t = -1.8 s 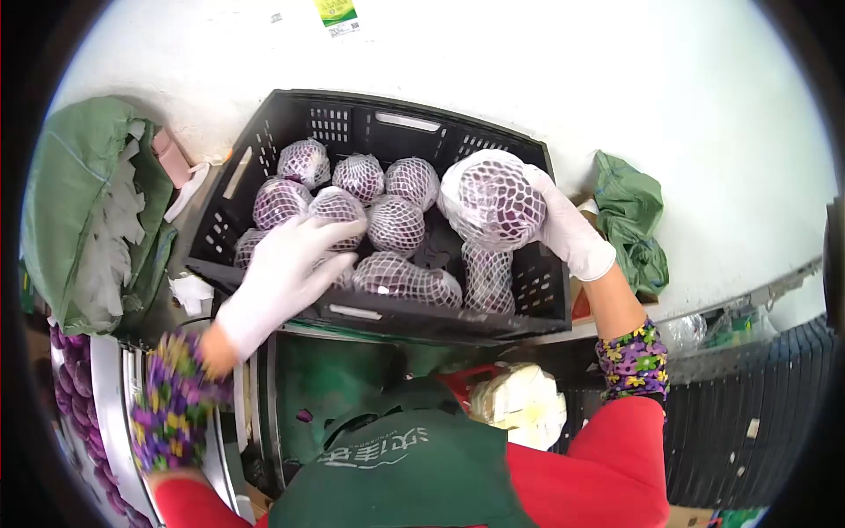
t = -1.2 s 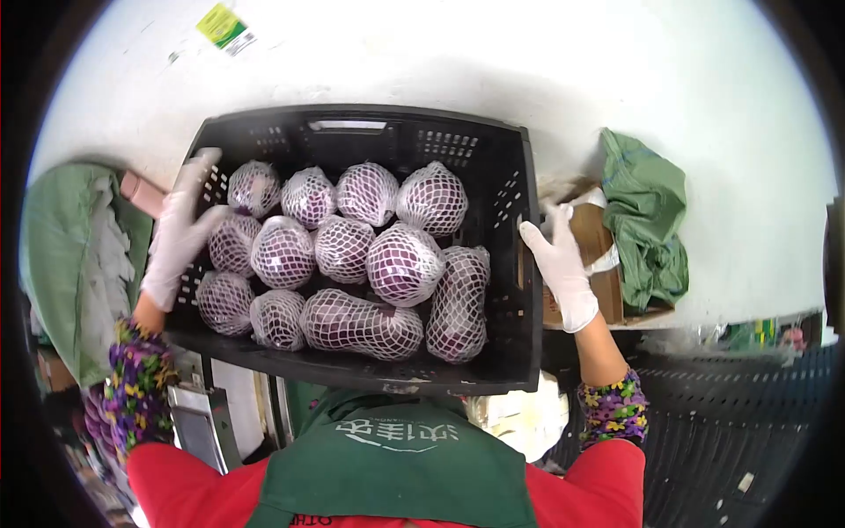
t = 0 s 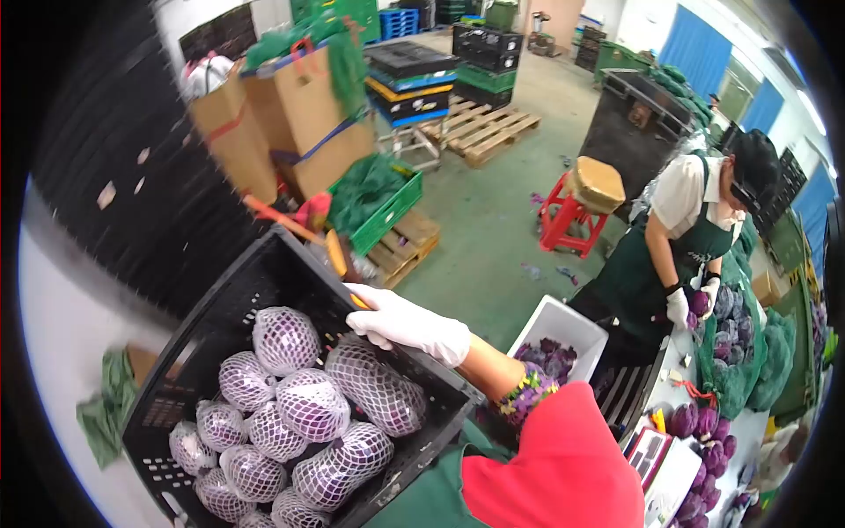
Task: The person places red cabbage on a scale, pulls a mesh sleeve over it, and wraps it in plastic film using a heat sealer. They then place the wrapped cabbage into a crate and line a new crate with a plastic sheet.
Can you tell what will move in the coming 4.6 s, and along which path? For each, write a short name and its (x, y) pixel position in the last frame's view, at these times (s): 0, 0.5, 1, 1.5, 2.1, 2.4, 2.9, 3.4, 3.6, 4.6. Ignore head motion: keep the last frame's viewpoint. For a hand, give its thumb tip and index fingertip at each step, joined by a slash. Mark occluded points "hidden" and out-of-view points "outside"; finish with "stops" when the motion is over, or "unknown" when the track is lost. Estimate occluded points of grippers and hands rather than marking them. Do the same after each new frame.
black plastic crate: (309, 316) (429, 189) (500, 113) (542, 73) (524, 39) (524, 27) (525, 36) (529, 36) (535, 39) (549, 42)
wrapped pack of netted cabbages: (326, 310) (478, 193) (543, 111) (569, 68) (542, 33) (542, 21) (548, 30) (554, 30) (561, 34) (571, 32)

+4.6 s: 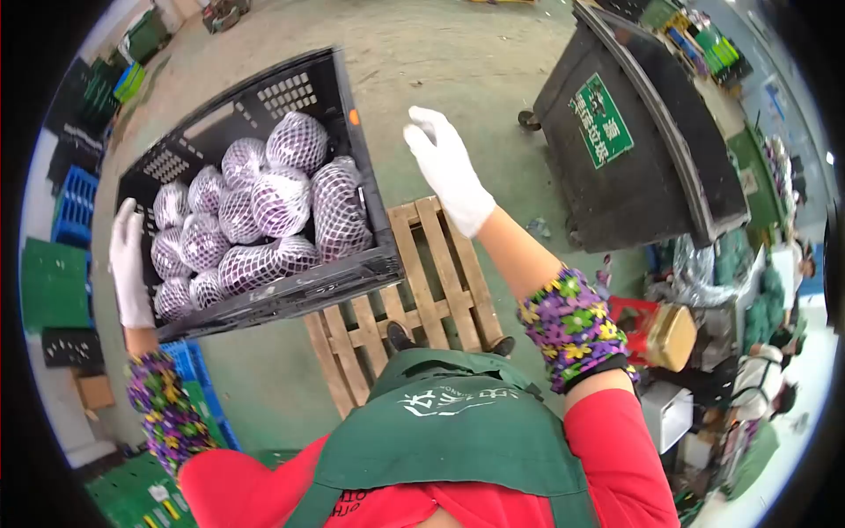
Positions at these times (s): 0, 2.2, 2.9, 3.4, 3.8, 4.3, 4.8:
left hand: (134, 216)/(131, 202) (657, 369)/(653, 365) (680, 439)/(677, 437) (681, 466)/(678, 464) (693, 468)/(691, 467) (694, 507)/(693, 508) (680, 525)/(679, 527)
right hand: (412, 134)/(418, 120) (605, 451)/(601, 452) (607, 496)/(606, 494) (637, 521)/(637, 519) (663, 526)/(659, 523) outside outside

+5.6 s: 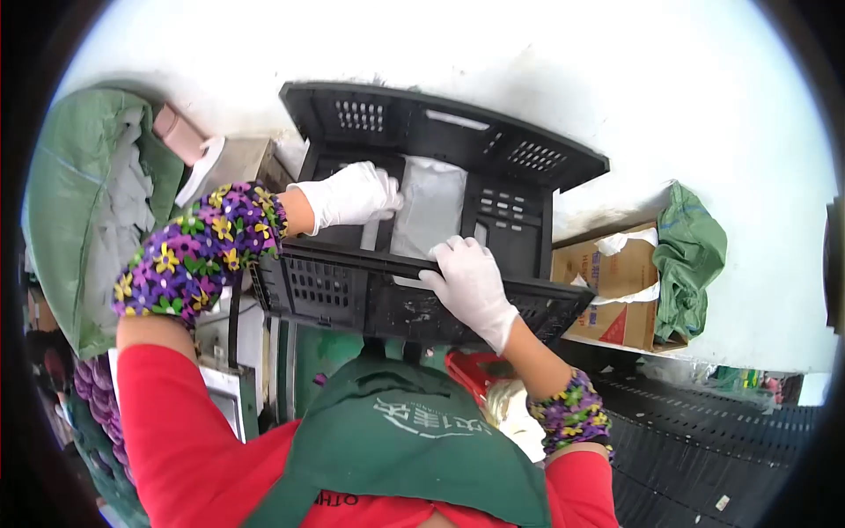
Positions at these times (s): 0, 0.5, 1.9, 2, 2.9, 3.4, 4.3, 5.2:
black folding crate: (422, 218) (432, 241) (431, 234) (426, 230) (216, 376) stops
white foam mesh sleeve: hidden hidden hidden hidden hidden hidden (166, 527) outside
left hand: (387, 211)/(383, 201) (380, 307)/(383, 285) (356, 267)/(383, 228) (291, 219)/(310, 174) (208, 504)/(193, 486) (198, 517)/(187, 509) outside outside
right hand: (426, 275)/(437, 261) (421, 377)/(423, 359) (587, 283)/(580, 253) (584, 283)/(576, 253) (117, 306)/(108, 305) (127, 286)/(124, 278) (133, 520)/(132, 508) outside/(178, 527)

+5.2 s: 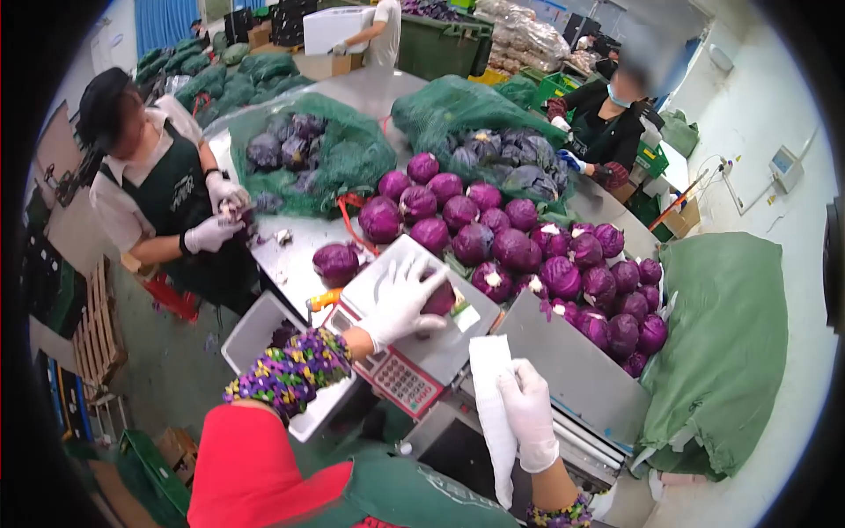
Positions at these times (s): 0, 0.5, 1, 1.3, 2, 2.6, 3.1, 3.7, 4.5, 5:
red cabbage: (436, 296) (407, 280) (407, 280) (407, 280) (407, 280) (403, 359) (442, 428) (590, 390) stops
red cabbage: (515, 249) (515, 249) (515, 249) (515, 249) (515, 249) (515, 249) (515, 249) (515, 249) (440, 293) (448, 300)
white foam mesh sleeve: (494, 403) (478, 462) (454, 344) (429, 400) (409, 315) (406, 346) (439, 445) (586, 402) stops
white foam mesh sleeve: hidden hidden hidden hidden hidden hidden hidden hidden (658, 447) (672, 464)
left hand: (437, 319)/(446, 271) (455, 394)/(455, 380) (440, 388)/(452, 389) (409, 343)/(408, 319) (371, 304)/(388, 305) (371, 308)/(399, 311) (437, 363)/(457, 376) (522, 286)/(513, 249) (437, 308)/(465, 274) (447, 318)/(453, 278)
right hand: (501, 376)/(502, 379) (490, 407)/(472, 402) (499, 350)/(490, 348) (422, 317)/(417, 313) (434, 288)/(432, 280) (444, 322)/(431, 323) (498, 398)/(467, 396) (607, 376)/(600, 364) (659, 450)/(662, 449) (684, 457)/(689, 444)

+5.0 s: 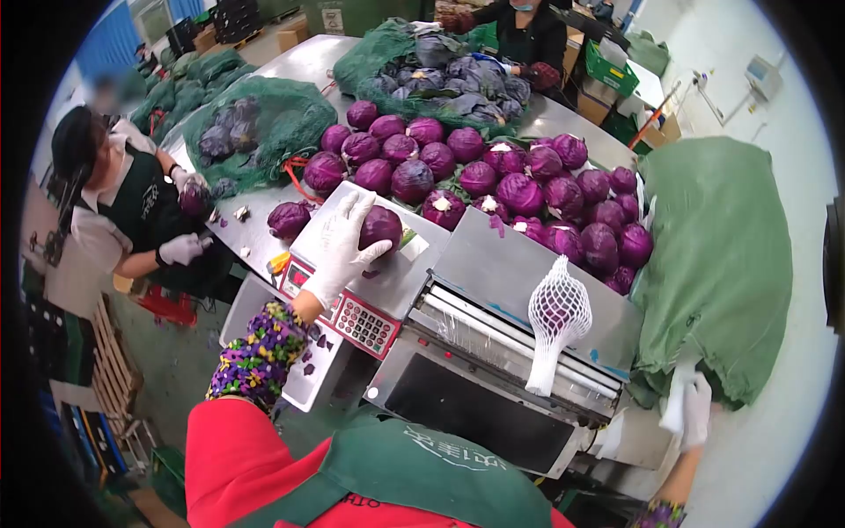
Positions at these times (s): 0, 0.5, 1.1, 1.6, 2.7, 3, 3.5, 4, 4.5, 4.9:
red cabbage: (560, 310) (560, 310) (560, 310) (560, 310) (560, 310) (561, 301) (541, 296) stops
red cabbage: (378, 231) (358, 230) (358, 230) (358, 230) (632, 353) (596, 328) (585, 321) stops
white foam mesh sleeve: (556, 322) (556, 322) (556, 322) (556, 322) (556, 322) (552, 314) (542, 311) (542, 311) (542, 311) (556, 295)
white foam mesh sleeve: (677, 393) (471, 390) (377, 391) (369, 234) (629, 374) (595, 341) (584, 332) (585, 332) (585, 332) (593, 320)
clear plastic film: hidden hidden hidden hidden hidden hidden hidden (542, 366) (561, 386) (565, 316)
left hand: (381, 250)/(376, 207) (460, 360)/(468, 336) (344, 274)/(347, 267) (338, 225)/(353, 239) (546, 312)/(544, 274) (573, 287)/(569, 274) (537, 258)/(527, 236) (450, 303)/(481, 294) (498, 340)/(503, 344) (519, 295)/(560, 266)
right hand: (689, 385)/(693, 368) (479, 367)/(485, 386) (371, 295)/(372, 290) (394, 210)/(402, 209) (656, 354)/(640, 327) (621, 319)/(610, 306) (614, 304)/(606, 290) (618, 400)/(612, 376) (640, 401)/(640, 400) (600, 335)/(611, 300)

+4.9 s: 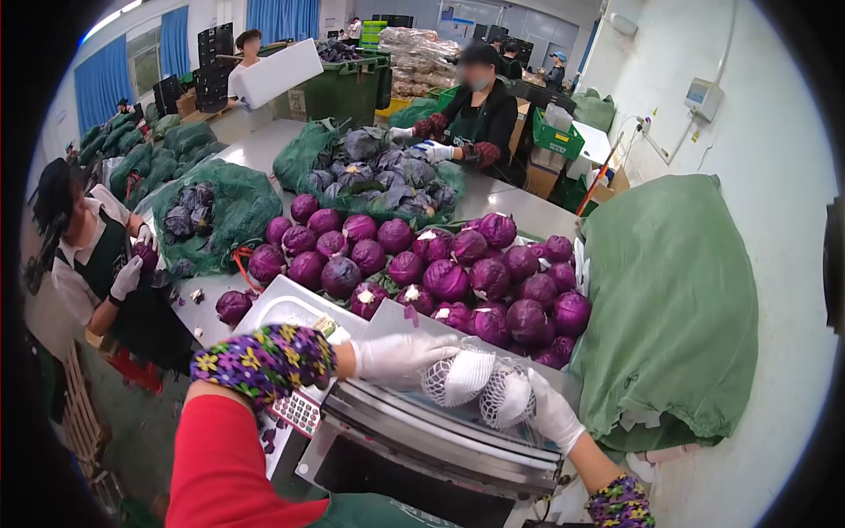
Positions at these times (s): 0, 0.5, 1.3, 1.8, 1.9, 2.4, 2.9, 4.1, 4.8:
red cabbage: (453, 379) (444, 390) (412, 461) (401, 490) (402, 491) (391, 527) outside outside hidden
red cabbage: (508, 397) (505, 409) (474, 490) (451, 515) (454, 516) outside outside outside hidden
white foam mesh sleeve: (461, 378) (445, 388) (411, 469) (404, 493) (404, 494) (393, 526) outside outside hidden
white foam mesh sleeve: (510, 397) (505, 409) (472, 493) (450, 518) (453, 519) outside outside outside hidden
clear plastic film: (475, 396) (470, 405) (450, 457) (428, 498) (426, 499) outside outside outside hidden
left hand: (422, 380)/(458, 350) (442, 377)/(441, 357) (409, 460)/(415, 437) (344, 482)/(351, 480) (338, 487)/(341, 486) (333, 499)/(335, 505) outside outside (437, 373)/(444, 360)
right hand: (525, 410)/(527, 376) (534, 411)/(531, 388) (492, 498)/(489, 459) outside outside outside outside outside outside

